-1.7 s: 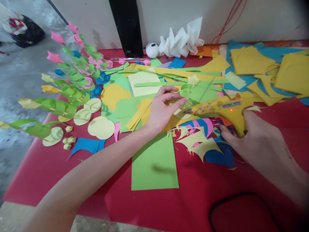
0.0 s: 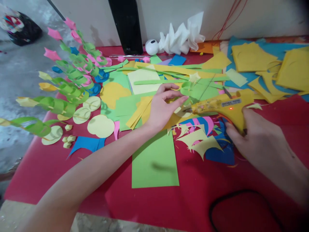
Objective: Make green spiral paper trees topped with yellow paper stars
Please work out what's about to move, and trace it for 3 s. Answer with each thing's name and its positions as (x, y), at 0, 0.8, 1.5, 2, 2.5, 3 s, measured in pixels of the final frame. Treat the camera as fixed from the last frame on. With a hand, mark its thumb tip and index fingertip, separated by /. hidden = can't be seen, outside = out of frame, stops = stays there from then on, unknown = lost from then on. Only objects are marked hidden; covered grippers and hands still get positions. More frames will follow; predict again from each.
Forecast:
yellow hot glue gun: (231, 107) (228, 94) (298, 103) outside stops
right hand: (231, 123)/(239, 124) (238, 115)/(243, 92) unknown

